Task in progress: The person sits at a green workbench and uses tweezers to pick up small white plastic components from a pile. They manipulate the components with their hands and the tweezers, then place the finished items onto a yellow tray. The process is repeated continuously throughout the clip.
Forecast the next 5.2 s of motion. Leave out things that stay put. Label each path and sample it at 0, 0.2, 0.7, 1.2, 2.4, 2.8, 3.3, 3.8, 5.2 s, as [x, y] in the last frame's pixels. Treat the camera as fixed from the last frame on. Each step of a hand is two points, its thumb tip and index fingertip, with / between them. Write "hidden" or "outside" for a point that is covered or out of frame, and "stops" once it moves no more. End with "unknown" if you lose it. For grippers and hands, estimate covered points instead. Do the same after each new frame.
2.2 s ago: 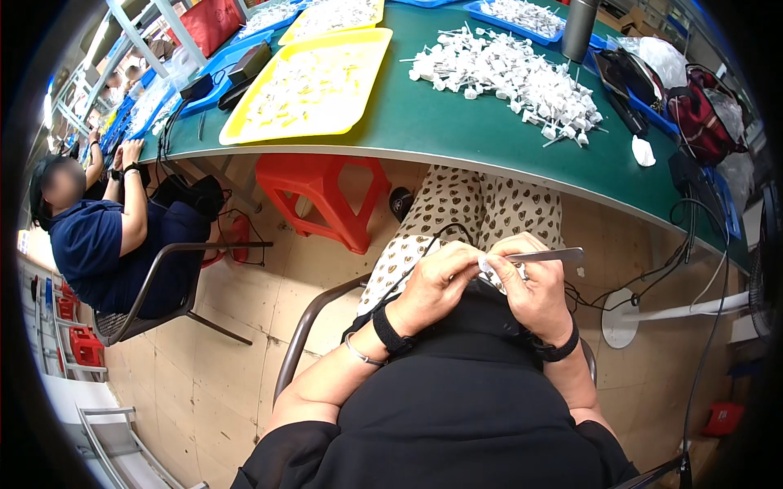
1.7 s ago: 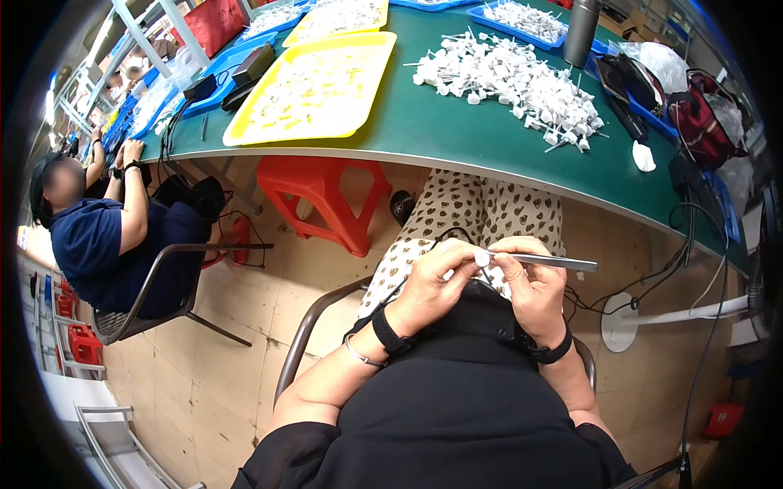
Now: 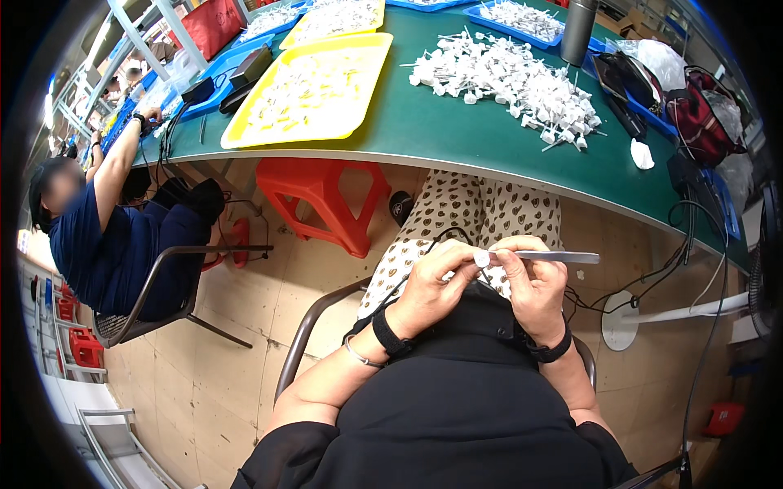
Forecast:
metal tweezers: [546, 256] [546, 257] [546, 248] [566, 249] [568, 244] [575, 245] [576, 243] [549, 244] [543, 257]
small white plastic component: [481, 258] [481, 258] [488, 273] [481, 254] hidden hidden hidden hidden hidden
left hand: [476, 265]/[482, 256] [476, 265]/[481, 256] [478, 274]/[486, 266] [473, 264]/[481, 253] [319, 72]/[296, 56] [520, 105]/[540, 105] [491, 95]/[480, 97] [488, 261]/[491, 248] [478, 263]/[484, 254]
right hand: [499, 251]/[498, 250] [497, 253]/[497, 252] [500, 262]/[499, 263] [525, 244]/[523, 236] [528, 239]/[524, 231] [532, 236]/[532, 229] [536, 235]/[534, 227] [510, 249]/[503, 235] [497, 253]/[495, 248]

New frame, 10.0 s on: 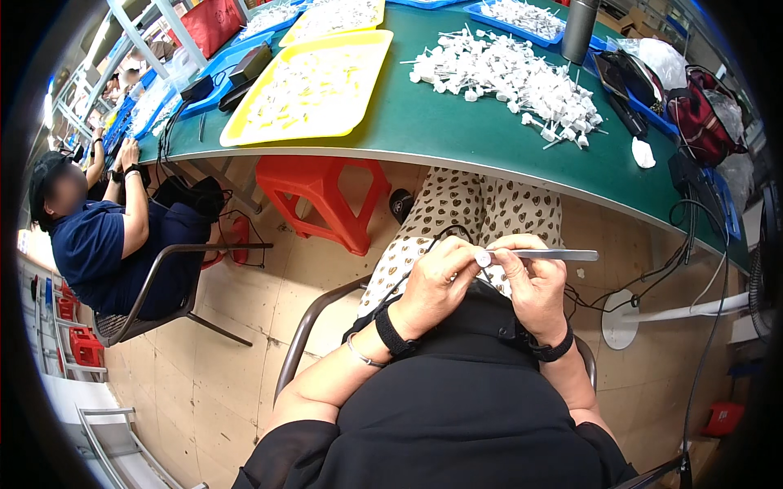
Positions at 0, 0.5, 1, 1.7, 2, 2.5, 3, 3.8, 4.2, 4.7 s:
metal tweezers: [544, 254] [547, 254] [544, 260] [551, 254] [550, 253] [548, 254] [548, 259] [537, 272] stops

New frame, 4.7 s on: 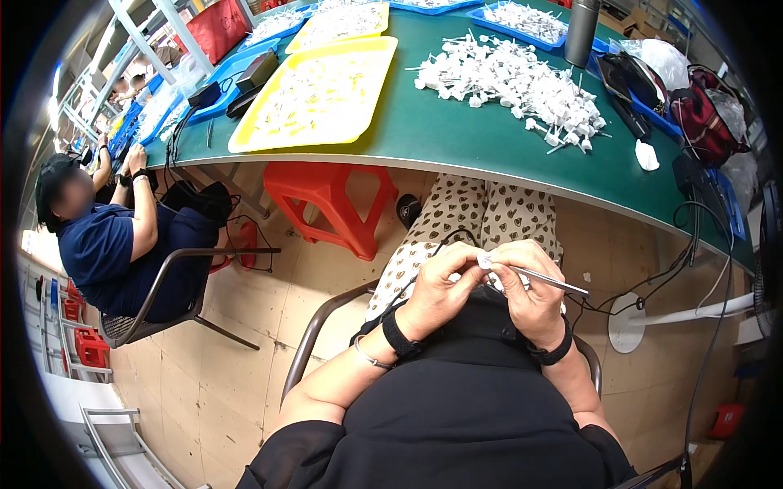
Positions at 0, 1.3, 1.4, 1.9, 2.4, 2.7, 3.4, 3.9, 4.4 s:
metal tweezers: [541, 276] [553, 259] [553, 258] [555, 252] [553, 252] [553, 252] [555, 252] [557, 250] [563, 248]
small white plastic component: [485, 262] [482, 259] [482, 259] [478, 254] [470, 253] [469, 250] hidden hidden hidden
left hand: [484, 267]/[488, 258] [483, 267]/[486, 261] [483, 266]/[485, 260] [480, 260]/[484, 254] [470, 261]/[477, 249] [467, 255]/[474, 244] [436, 90]/[455, 80] [426, 72]/[431, 71] [473, 209]/[469, 202]
right hand: [492, 265]/[496, 257] [505, 258]/[508, 249] [506, 258]/[507, 249] [515, 251]/[512, 245] [514, 250]/[511, 243] [515, 249]/[511, 244] [513, 247]/[512, 244] [516, 246]/[516, 242] [532, 245]/[525, 236]

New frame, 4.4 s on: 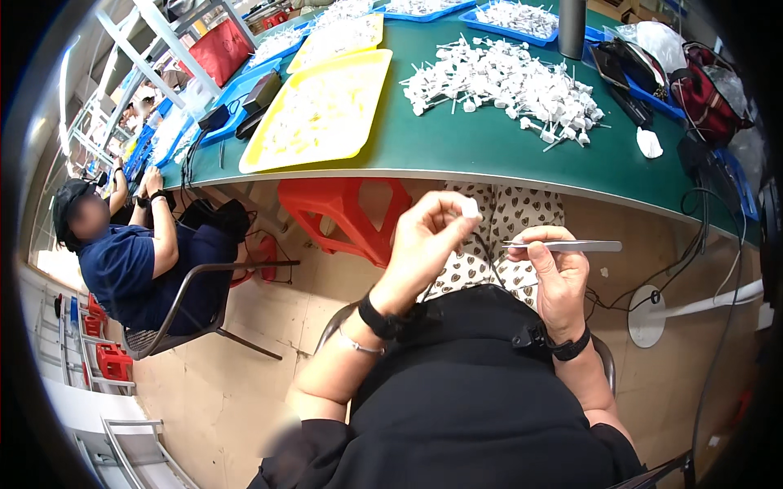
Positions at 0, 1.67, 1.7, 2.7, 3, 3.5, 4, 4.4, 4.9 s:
metal tweezers: [563, 246] [549, 262] [549, 262] [549, 260] [550, 260] [548, 257] [542, 270] stops
small white plastic component: [470, 209] [486, 266] stops
left hand: [472, 213]/[468, 206] [491, 271]/[488, 263] stops
right hand: [530, 244]/[524, 236] [502, 260]/[501, 259] [502, 260]/[501, 259] [503, 259]/[501, 259] [503, 260]/[503, 261] [501, 261]/[501, 259] [494, 264]/[496, 260] stops

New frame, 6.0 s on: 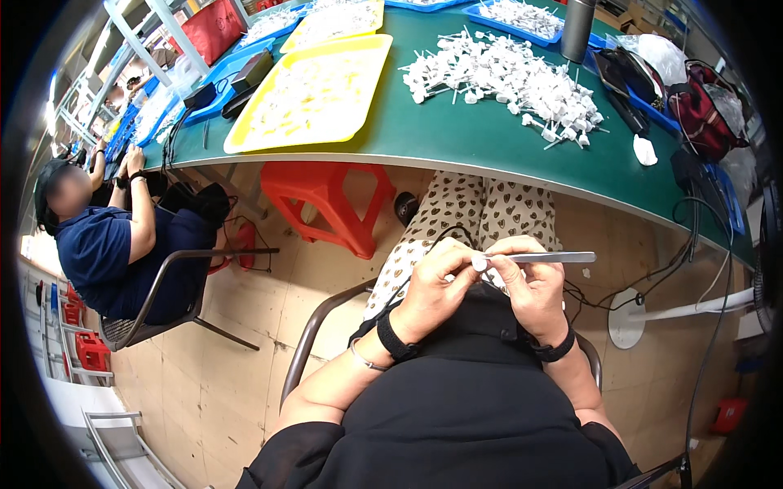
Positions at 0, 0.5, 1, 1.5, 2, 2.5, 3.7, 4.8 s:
metal tweezers: [542, 257] [542, 255] [543, 254] [541, 259] [561, 252] [561, 239] [577, 171] [584, 157]
small white plastic component: [478, 262] [478, 262] [480, 264] [480, 265] [479, 266] [471, 247] [462, 227] [483, 265]
left hand: [480, 269]/[483, 261] [480, 269]/[482, 264] [480, 269]/[483, 263] [481, 271]/[483, 265] [481, 269]/[483, 265] [479, 264]/[477, 230] [462, 238]/[457, 211] [470, 267]/[480, 251]
right hand: [493, 258]/[492, 254] [494, 254]/[493, 256] [496, 254]/[496, 255] [495, 260]/[495, 258] [520, 251]/[515, 247] [526, 240]/[522, 237] [539, 178]/[538, 172] [561, 159]/[565, 155]

